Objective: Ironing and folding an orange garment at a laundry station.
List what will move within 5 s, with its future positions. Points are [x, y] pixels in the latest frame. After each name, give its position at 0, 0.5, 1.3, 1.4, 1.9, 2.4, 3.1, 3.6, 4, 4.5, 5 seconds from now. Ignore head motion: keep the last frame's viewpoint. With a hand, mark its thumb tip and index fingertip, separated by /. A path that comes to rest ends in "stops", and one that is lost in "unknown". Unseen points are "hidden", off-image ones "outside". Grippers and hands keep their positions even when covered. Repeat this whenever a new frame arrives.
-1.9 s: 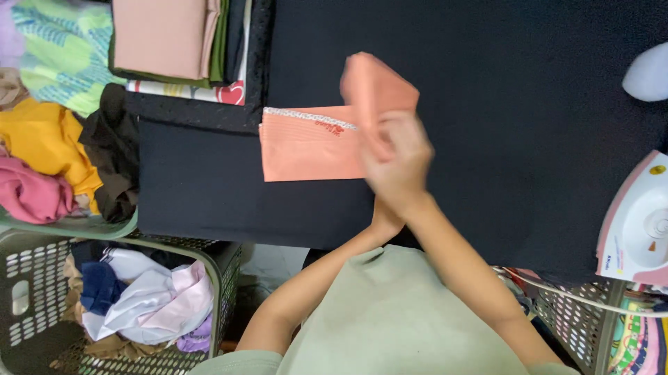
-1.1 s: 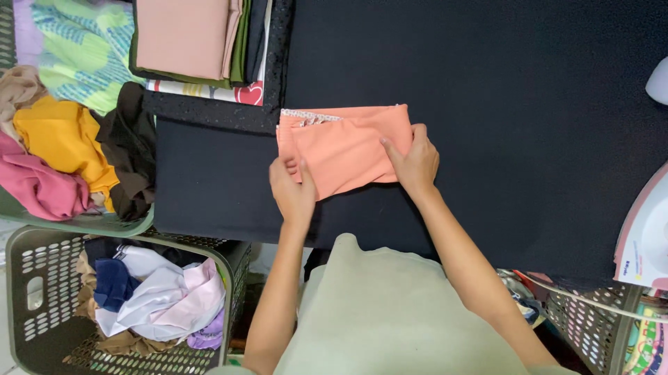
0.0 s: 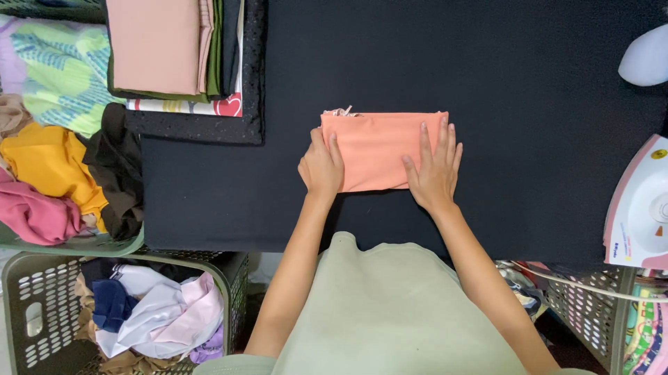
orange garment: [384, 151] [384, 152] [382, 149] [385, 148] [387, 146] [385, 146] [384, 151] [409, 153] [404, 152] [404, 148] [408, 153]
left hand: [333, 134]/[325, 133] [335, 115]/[336, 116] [341, 147]/[332, 128] [354, 151]/[355, 122] [370, 191]/[358, 133] [365, 188]/[358, 133] [351, 149]/[322, 122] [357, 148]/[340, 139] [375, 153]/[366, 115] [375, 153]/[365, 115] [421, 160]/[413, 122]
right hand: [403, 156]/[424, 123] [431, 115]/[436, 118] [410, 135]/[426, 104] [391, 168]/[399, 133] [414, 187]/[421, 183] [427, 185]/[428, 178] [438, 145]/[451, 135] [471, 128]/[479, 132] [456, 128]/[455, 107] [425, 165]/[435, 134] [660, 209]/outside

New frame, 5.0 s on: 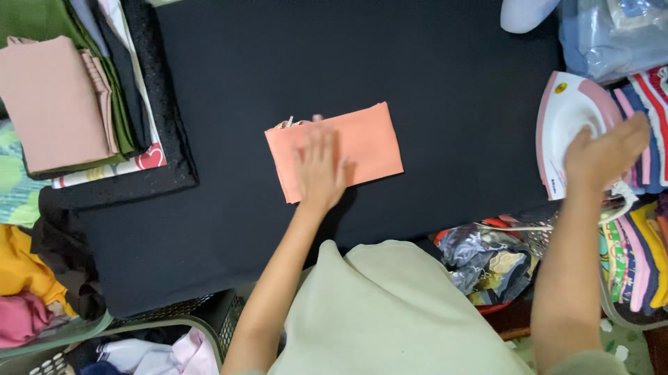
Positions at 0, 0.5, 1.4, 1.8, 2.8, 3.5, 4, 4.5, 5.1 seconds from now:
pink and white iron: [579, 135] [451, 131] [395, 124] [351, 127] [364, 133] [345, 166] [366, 186] [461, 133] [467, 136]
left hand: [348, 156]/[327, 123] [336, 157]/[311, 123] [331, 156]/[303, 122] [302, 181]/[262, 171] [283, 160]/[282, 174] [279, 133]/[273, 141] [275, 137]/[261, 136] [291, 144]/[268, 142] [294, 149]/[282, 150]
right hand: [588, 137]/[639, 117] [456, 137]/[475, 121] [407, 120]/[408, 95] [370, 124]/[361, 101] [378, 126]/[372, 115] [349, 174]/[339, 166] [389, 190]/[380, 170] [464, 116]/[497, 90] [375, 120]/[384, 106]

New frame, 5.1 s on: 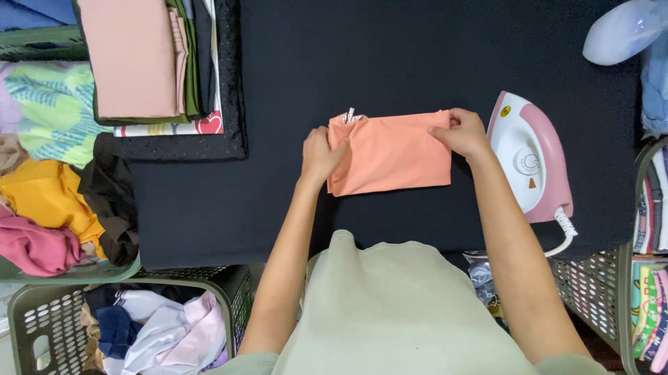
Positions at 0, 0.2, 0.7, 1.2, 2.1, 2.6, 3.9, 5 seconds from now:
pink and white iron: [528, 160] [528, 160] [528, 160] [528, 160] [520, 159] [465, 132] [426, 153] [382, 146]
left hand: [347, 140]/[333, 140] [345, 142]/[334, 130] [340, 184]/[344, 177] [391, 152]/[371, 121] [365, 163]/[347, 138] [380, 162]/[371, 131] [377, 167]/[350, 137] [358, 188]/[325, 170]
right hand: [431, 128]/[443, 116] [438, 131]/[442, 120] [452, 160]/[448, 153] [401, 130]/[400, 97] [526, 145]/[551, 119] [460, 109]/[470, 79] [423, 140]/[420, 98] [373, 141]/[346, 115]

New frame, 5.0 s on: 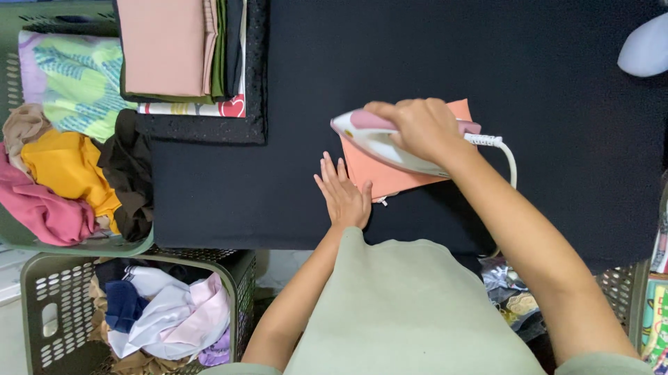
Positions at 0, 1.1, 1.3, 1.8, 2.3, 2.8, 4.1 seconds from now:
orange garment: [403, 161] [403, 161] [403, 161] [412, 147] [414, 157] [381, 194] outside
pink and white iron: [402, 140] [501, 150] [543, 159] stops
left hand: [370, 181]/[339, 160] [361, 167]/[337, 143] [363, 174]/[338, 167] [373, 171]/[359, 174] [368, 187]/[368, 199] [369, 158]/[391, 149] [162, 22]/outside
right hand: [392, 133]/[367, 105] [509, 135]/[522, 103] [549, 130]/[581, 108] [391, 200]/[377, 207] [390, 182]/[389, 172] [395, 223]/[388, 214] [216, 32]/outside

